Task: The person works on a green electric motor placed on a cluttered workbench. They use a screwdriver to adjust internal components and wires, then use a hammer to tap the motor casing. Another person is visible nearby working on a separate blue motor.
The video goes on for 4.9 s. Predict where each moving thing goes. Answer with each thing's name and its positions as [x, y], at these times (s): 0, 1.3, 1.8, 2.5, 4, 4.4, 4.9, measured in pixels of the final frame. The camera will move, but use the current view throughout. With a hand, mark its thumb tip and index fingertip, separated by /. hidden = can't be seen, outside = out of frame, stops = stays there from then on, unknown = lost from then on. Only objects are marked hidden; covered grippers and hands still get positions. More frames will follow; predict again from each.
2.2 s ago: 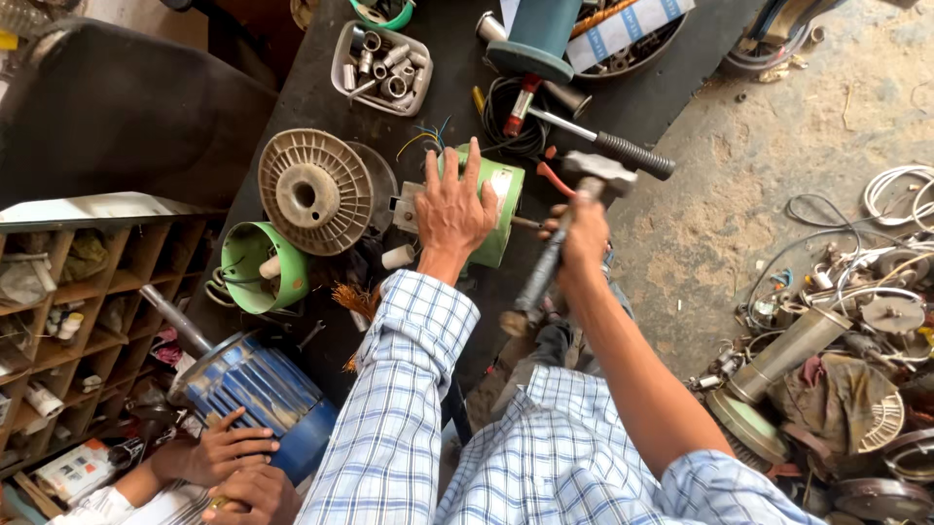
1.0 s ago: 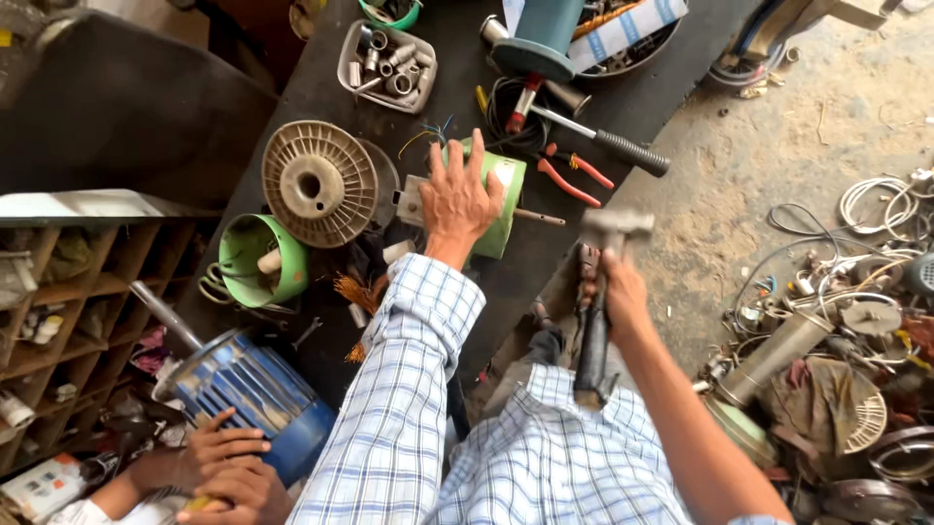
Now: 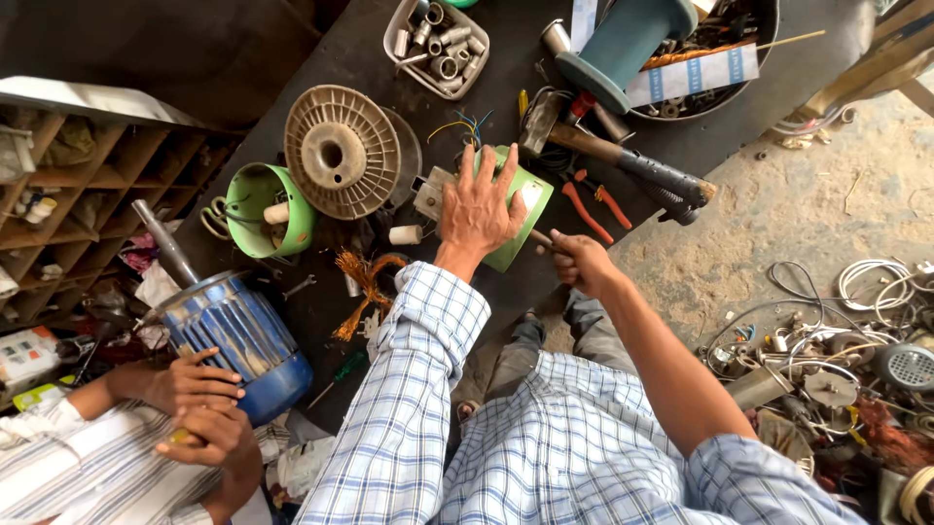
right hand: [555, 239]/[546, 242] [565, 244]/[553, 251] [556, 251]/[556, 236] [563, 248]/[563, 237] [570, 227]/[560, 249] [565, 235]/[547, 254] [562, 251]/[562, 240]

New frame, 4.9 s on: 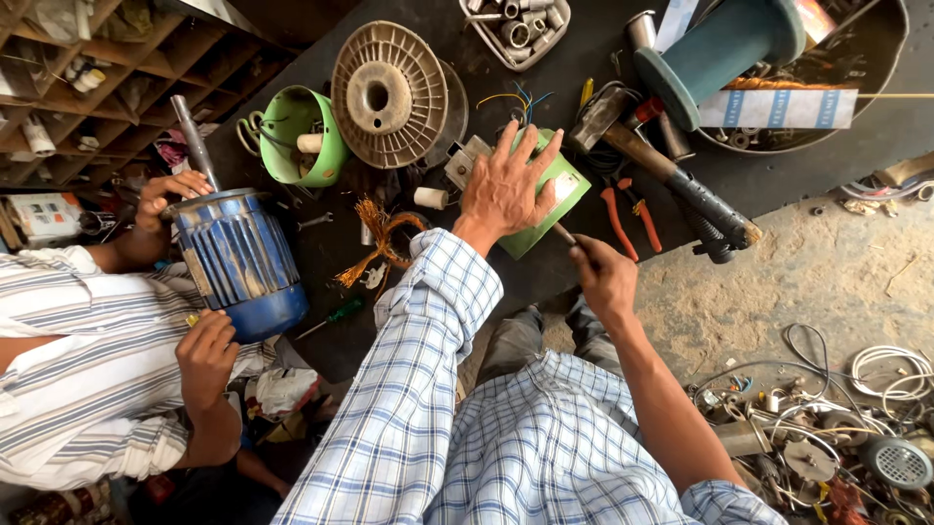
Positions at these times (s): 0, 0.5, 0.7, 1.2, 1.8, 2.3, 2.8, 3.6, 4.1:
green electric motor: [537, 197] [538, 194] [538, 199] [535, 196] [529, 199] [499, 207] [502, 203] [492, 206] [483, 214]
left hand: [548, 179]/[556, 130] [549, 182]/[557, 131] [548, 184]/[556, 131] [547, 185]/[555, 131] [542, 177]/[541, 118] [448, 208]/[431, 175] [464, 242]/[441, 200] [462, 235]/[440, 195] [459, 248]/[438, 210]
right hand: [576, 251]/[580, 239] [575, 254]/[583, 244] [584, 243]/[570, 255] [579, 248]/[581, 246] [584, 237]/[576, 245] [555, 257]/[573, 233] [583, 227]/[576, 233] [556, 250]/[571, 238] [555, 252]/[573, 243]

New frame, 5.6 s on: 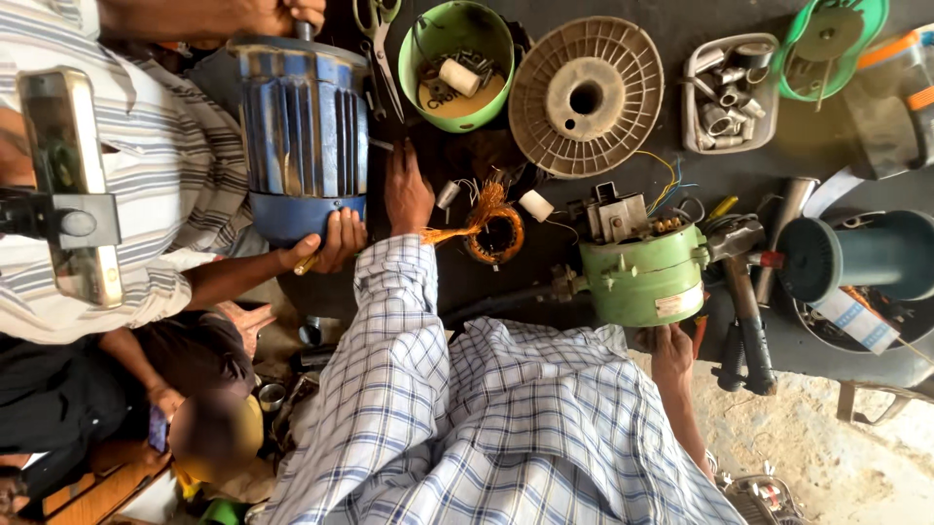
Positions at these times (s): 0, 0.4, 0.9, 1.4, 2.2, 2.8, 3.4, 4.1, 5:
green electric motor: [642, 273] [635, 261] [640, 255] [648, 247] [692, 275] [659, 262] stops
small steel wrench: [385, 144] [382, 163] [392, 164] [403, 165] [742, 320] [741, 315] [750, 268] [755, 283] [741, 298]
left hand: [419, 174]/[405, 137] [412, 175]/[414, 153] [419, 179]/[420, 157] [377, 158]/[361, 128] [743, 296]/[786, 264] [686, 293]/[733, 208] [680, 299]/[724, 220] stops
right hand: [662, 311]/[644, 309] [633, 311]/[651, 302] [653, 310]/[650, 308] [659, 298]/[635, 304] [685, 312]/[682, 294] [726, 289]/[735, 289] [739, 260]/[739, 260] [753, 279]/[742, 267] [727, 280]/[724, 276]

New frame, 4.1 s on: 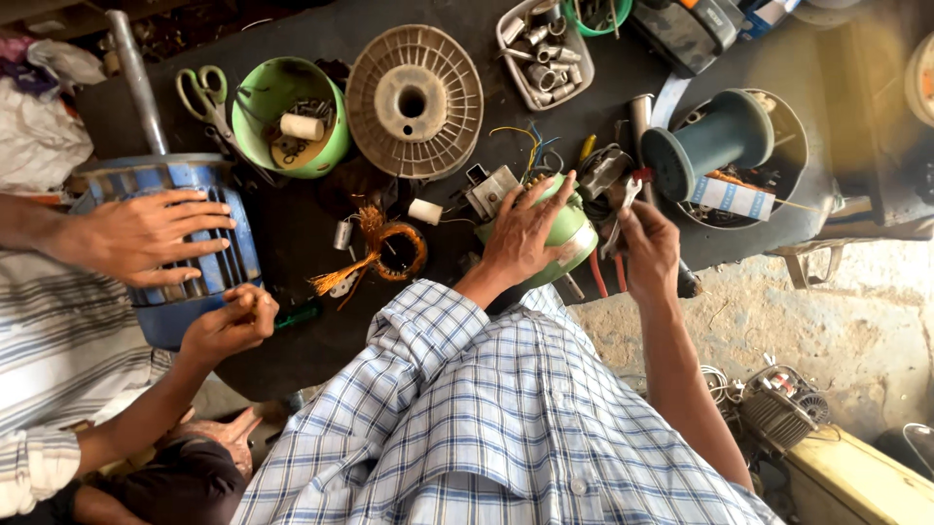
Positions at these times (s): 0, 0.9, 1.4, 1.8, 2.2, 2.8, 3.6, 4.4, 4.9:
small steel wrench: [622, 216] [608, 234] [606, 215] [606, 206] [629, 183] [584, 226] [604, 182] [575, 241] [604, 211]
right hand: [625, 212]/[614, 205] [598, 222]/[597, 219] [599, 206]/[595, 206] [604, 200]/[601, 202] [652, 174]/[638, 175] [582, 226]/[577, 210] [618, 168]/[601, 176] [584, 239]/[577, 218] [595, 205]/[591, 197]

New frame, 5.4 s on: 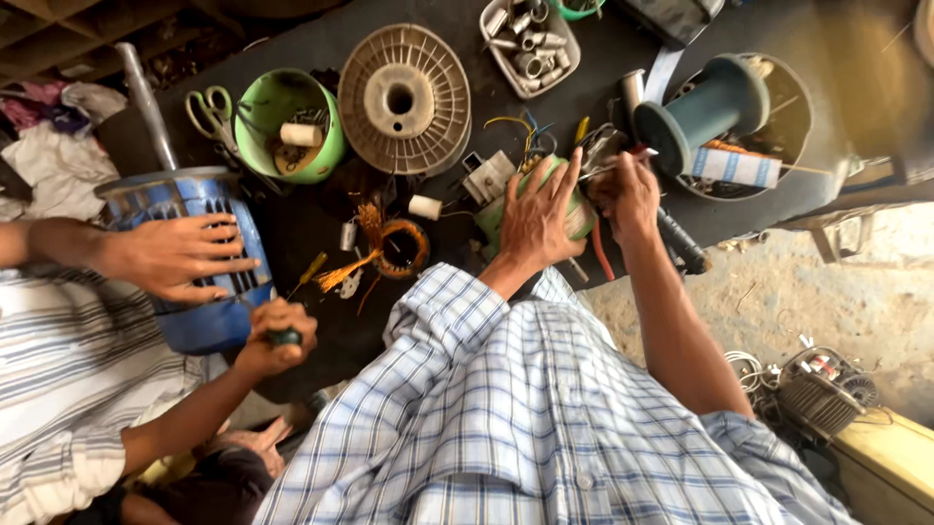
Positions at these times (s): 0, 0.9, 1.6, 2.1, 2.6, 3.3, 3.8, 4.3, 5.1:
green electric motor: [539, 210] [541, 212] [547, 216] [528, 235] [524, 234] [522, 235] [534, 227] stops
small steel wrench: [613, 165] [605, 170] [631, 179] [564, 266] [511, 267] [491, 267] [481, 283] [515, 276] [500, 267]
left hand: [583, 242]/[577, 149] [581, 243]/[571, 149] [572, 251]/[552, 163] [534, 271]/[480, 204] [519, 264]/[466, 204] [510, 258]/[459, 207] [502, 278]/[463, 216] [501, 271]/[459, 215] [500, 267]/[456, 212]
right hand: [627, 155]/[611, 162] [601, 165]/[594, 167] [643, 174]/[619, 179] [549, 256]/[544, 250] [510, 294]/[502, 277] [499, 286]/[487, 274] [495, 281]/[485, 270] [512, 272]/[504, 259] [510, 296]/[490, 279]

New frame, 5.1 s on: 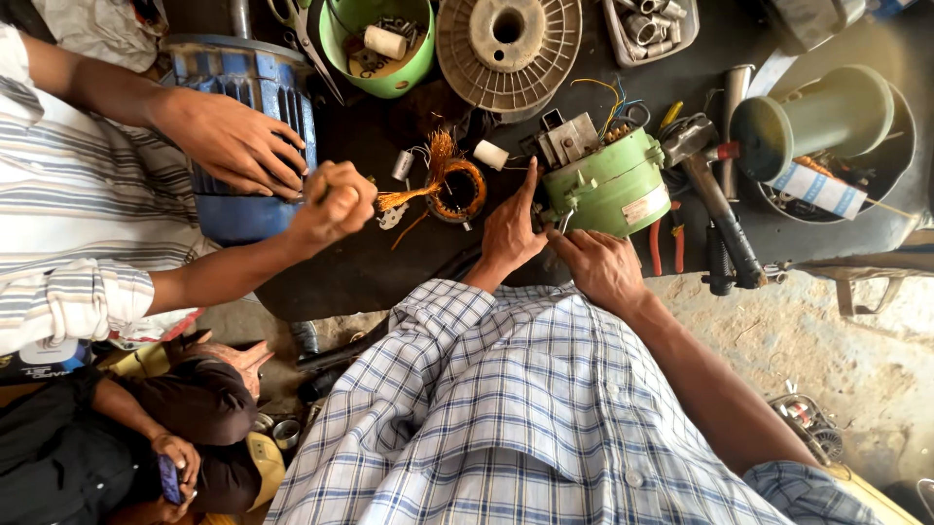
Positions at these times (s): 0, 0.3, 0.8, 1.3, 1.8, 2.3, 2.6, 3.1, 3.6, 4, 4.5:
small steel wrench: [565, 222] [566, 221] [556, 226] [567, 228] [565, 242] [684, 246] [716, 249] [716, 249] [714, 248] [717, 254] [707, 245]
green-handled screwdriver: [355, 201] [355, 201] [355, 201] [355, 201] [355, 201] [355, 201] [322, 217] [459, 144] outside outside outside
left hand: [551, 229]/[529, 158] [552, 230]/[528, 160] [548, 227]/[531, 161] [556, 237]/[528, 164] [560, 229]/[540, 159] [392, 250]/[373, 231] [338, 288]/[317, 274] [389, 274]/[365, 244] [532, 25]/outside outside [543, 12]/[572, 19]
right hand: [567, 253]/[551, 232] [571, 251]/[555, 227] [539, 246]/[554, 231] [561, 244]/[556, 232] [558, 267]/[552, 254] [676, 242]/[681, 229] [698, 231]/[701, 229] [698, 233]/[702, 227] [694, 236]/[698, 227] [699, 245]/[701, 236] [687, 236]/[691, 229]

